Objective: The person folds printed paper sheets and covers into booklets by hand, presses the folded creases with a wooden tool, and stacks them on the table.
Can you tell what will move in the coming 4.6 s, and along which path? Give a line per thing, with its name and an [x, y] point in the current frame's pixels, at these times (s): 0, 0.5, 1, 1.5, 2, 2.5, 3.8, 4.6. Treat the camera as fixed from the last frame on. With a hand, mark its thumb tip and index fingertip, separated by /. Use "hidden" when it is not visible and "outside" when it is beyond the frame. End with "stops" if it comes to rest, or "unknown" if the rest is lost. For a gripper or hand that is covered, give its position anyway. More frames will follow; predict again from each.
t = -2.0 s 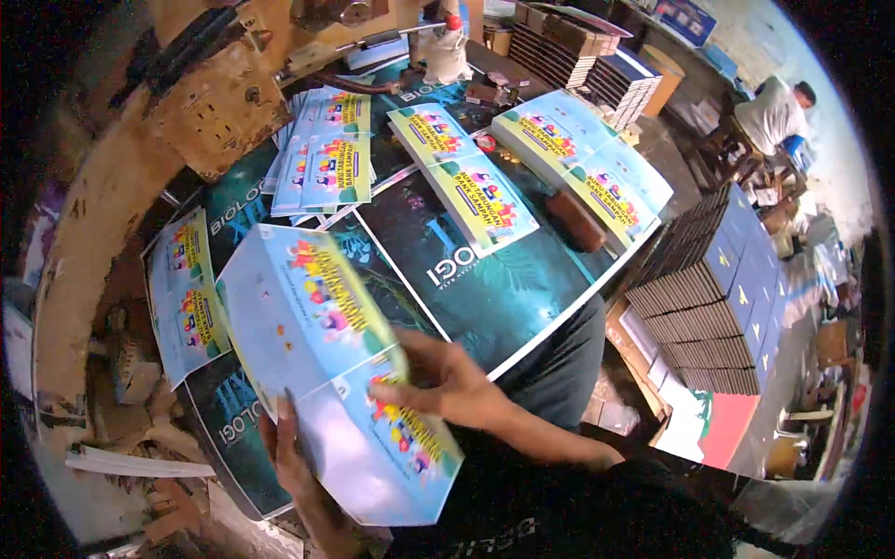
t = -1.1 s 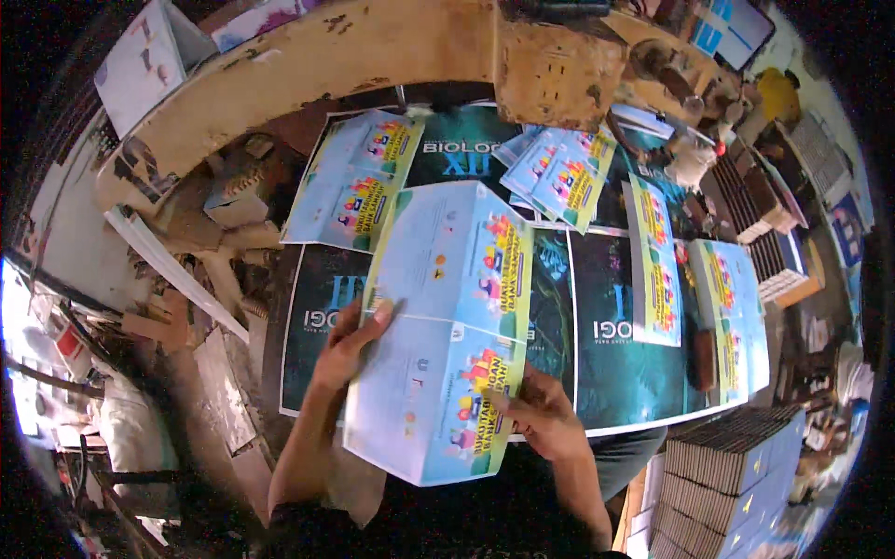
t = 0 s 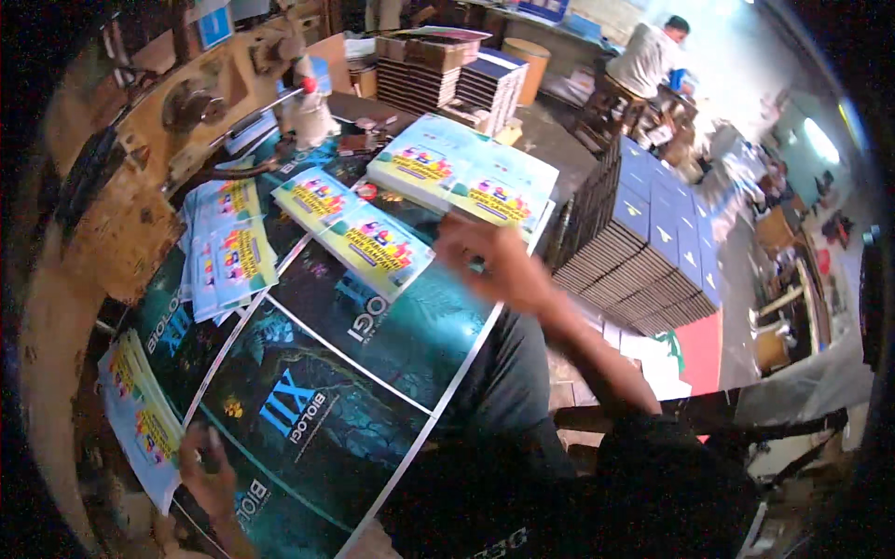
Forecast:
bundle of printed covers with white backs: [466, 168] [466, 168] [466, 168] [466, 168] [466, 168] [470, 167] [480, 148] [364, 377]
left hand: [209, 434]/[189, 423] [253, 391]/[249, 403] [252, 391]/[249, 403] [253, 389]/[247, 402] [253, 393]/[249, 405] [253, 394]/[247, 404] [266, 382]/[258, 395] [257, 459]/[269, 439]
right hand: [451, 269]/[440, 259] [521, 238]/[521, 220] [523, 236]/[526, 220] [525, 232]/[528, 220] [522, 231]/[523, 216] [521, 233]/[506, 204] [550, 179]/[545, 172] [502, 380]/[483, 363]

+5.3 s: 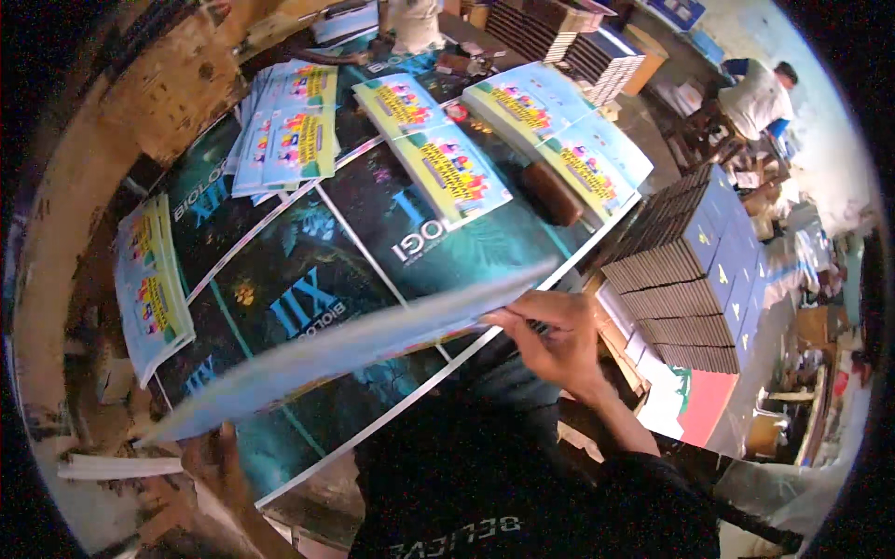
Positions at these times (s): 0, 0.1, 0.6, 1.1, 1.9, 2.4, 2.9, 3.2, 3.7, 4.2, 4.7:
bundle of printed covers with white backs: [357, 340] [363, 364] [360, 357] [344, 335] [325, 369] [402, 350] [340, 335] [367, 374] stops
left hand: [233, 420]/[227, 409] [239, 420]/[233, 407] [241, 441]/[234, 437] [248, 457]/[244, 457] [272, 284]/[263, 274] [366, 294]/[352, 235] [253, 437]/[235, 429] [268, 455]/[256, 450] [294, 439]/[266, 425] [341, 485]/[304, 442] [324, 474]/[307, 433]
right hand: [494, 318]/[486, 306] [486, 323]/[480, 307] [496, 323]/[490, 297] [495, 320]/[490, 306] [450, 444]/[436, 426] [504, 322]/[496, 299] [469, 301]/[463, 281] [482, 319]/[482, 312] [460, 332]/[459, 319] [500, 314]/[484, 290] [530, 337]/[475, 317]

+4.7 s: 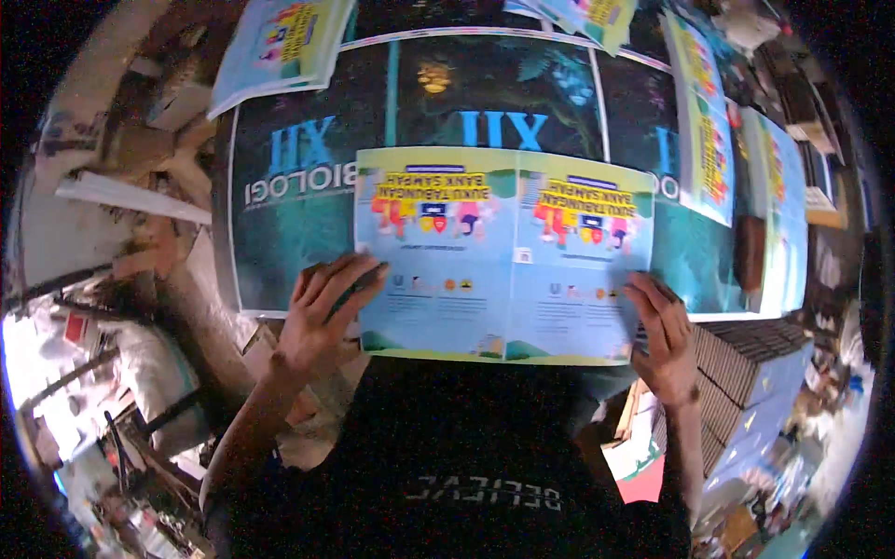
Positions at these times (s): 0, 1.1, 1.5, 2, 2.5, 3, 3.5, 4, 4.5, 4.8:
bundle of printed covers with white backs: [509, 257] [503, 253] [505, 229] [499, 210] [495, 200] [521, 208] [531, 196] [518, 203] [535, 194] [486, 197]
left hand: [355, 327]/[376, 276] [359, 272]/[330, 217] [369, 278]/[335, 216] [380, 257]/[321, 187] [395, 243]/[334, 113] [543, 193]/[540, 121] [526, 170]/[509, 114] [513, 166]/[499, 106] [517, 181]/[519, 117] [502, 182]/[517, 123]
right hand: [645, 340]/[630, 289] [620, 306]/[629, 267] [599, 278]/[638, 252] [585, 263]/[645, 204] [576, 267]/[617, 214] [569, 253]/[621, 208] [503, 239]/[599, 61] [543, 191]/[557, 74] [603, 295]/[629, 99] [581, 219]/[631, 118]

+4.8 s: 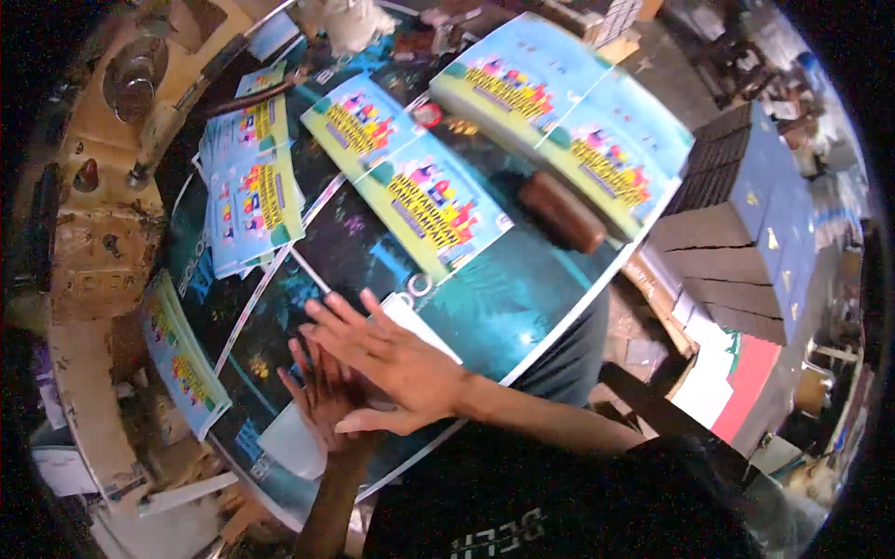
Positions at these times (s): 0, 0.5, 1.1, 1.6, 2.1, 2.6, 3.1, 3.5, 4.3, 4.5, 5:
bundle of printed covers with white backs: [350, 391] [356, 390] [348, 397] [341, 391] [347, 394] [350, 365] [354, 352] [361, 344] [319, 419] [310, 421] [301, 429]
brown wooden creasing tool: [562, 212] [551, 191] [520, 313] [389, 442] [395, 444] [456, 375] [390, 430] [395, 427] [376, 424] [373, 420] [348, 443]
left hand: [355, 366]/[322, 331] [342, 367]/[306, 331] [336, 358]/[285, 338] [339, 361]/[293, 333] [363, 347]/[307, 325] [404, 310]/[349, 280] [408, 307]/[341, 282] [415, 316]/[339, 287] [331, 452]/[271, 376] [332, 455]/[269, 382] [329, 473]/[262, 390]
right hand: [348, 425]/[320, 324] [528, 208]/[532, 169] [530, 191]/[537, 275] [337, 416]/[382, 429] [324, 415]/[403, 434] [410, 316]/[454, 367] [312, 396]/[399, 427] [315, 413]/[345, 357] [346, 414]/[333, 384] [303, 390]/[296, 356] [297, 419]/[265, 390]

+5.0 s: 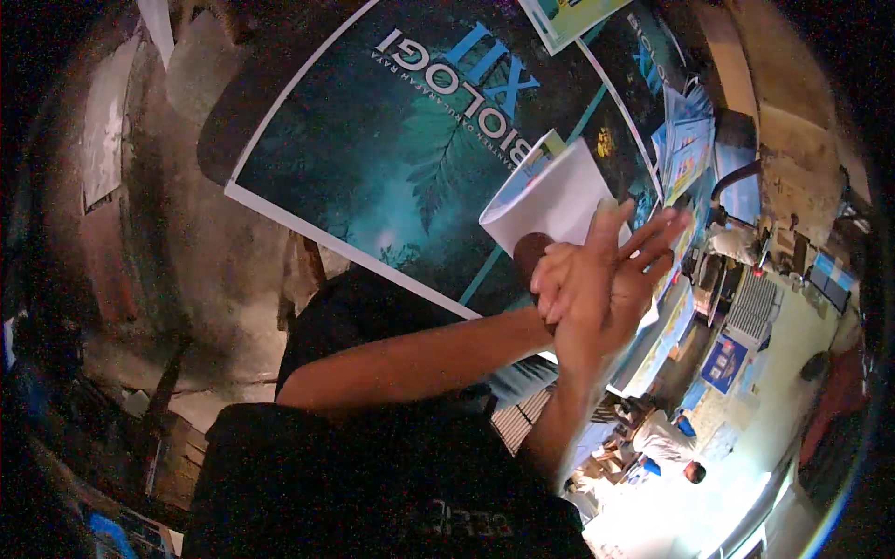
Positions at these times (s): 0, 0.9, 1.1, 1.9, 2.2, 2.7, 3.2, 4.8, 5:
bundle of printed covers with white backs: [562, 210] [548, 206] [568, 221] [557, 220] [560, 234] [579, 255] [582, 272] [620, 367] [580, 264]
brown wooden creasing tool: [545, 275] [556, 273] [611, 295] [621, 309] [649, 368] [643, 356] stops
left hand: [588, 304]/[637, 193] [647, 251]/[656, 193] [642, 274]/[648, 227] [638, 266]/[647, 221] [626, 246]/[628, 188] [614, 248]/[626, 178] [489, 215]/[496, 170] [654, 331]/[664, 241] [563, 179]/[532, 144]
right hand: [612, 238]/[653, 216] [625, 223]/[640, 206] [628, 238]/[646, 220] [692, 291]/[681, 269] [670, 366]/[687, 350] [664, 366]/[672, 372] [603, 332]/[621, 325] [576, 436]/[622, 392] [601, 328]/[632, 291]

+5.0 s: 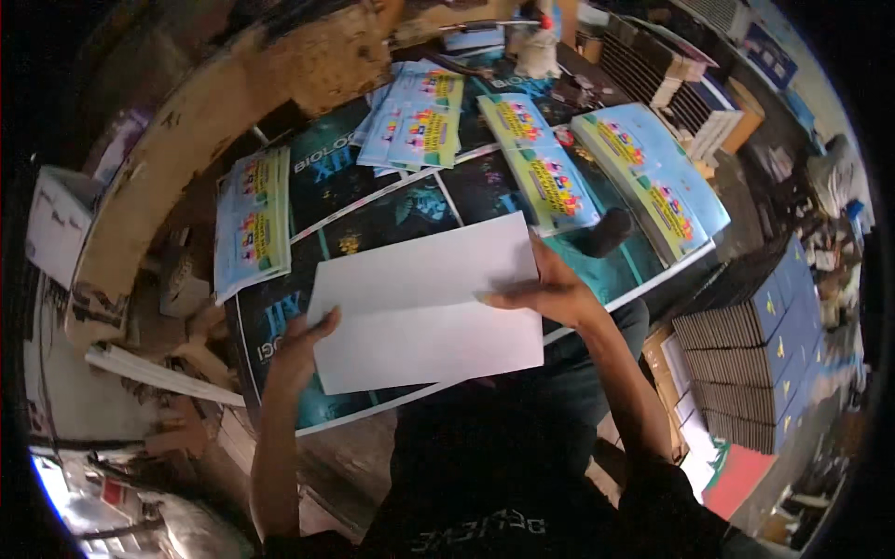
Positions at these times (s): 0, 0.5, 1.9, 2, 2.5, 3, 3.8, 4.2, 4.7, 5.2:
bundle of printed covers with white backs: [427, 303] [415, 301] [353, 316] [345, 307] [418, 309] [395, 335] [409, 303] [418, 293] [418, 291] [417, 277]
narrow stack of folded printed covers: [537, 158] [537, 158] [533, 152] [533, 154] [404, 122] stops
left hand: [333, 316]/[333, 309] [342, 320]/[331, 294] [285, 385]/[276, 373] [281, 393]/[272, 381] [363, 373]/[354, 364] [326, 382]/[312, 358] [319, 337]/[302, 331] [314, 332]/[298, 326] [314, 335]/[297, 325] [306, 342]/[281, 333]
right hand: [493, 306]/[504, 237] [486, 290]/[490, 256] [501, 176]/[553, 133] [514, 174]/[547, 156] [471, 335]/[467, 309] [576, 263]/[511, 275] [527, 296]/[584, 242] unknown

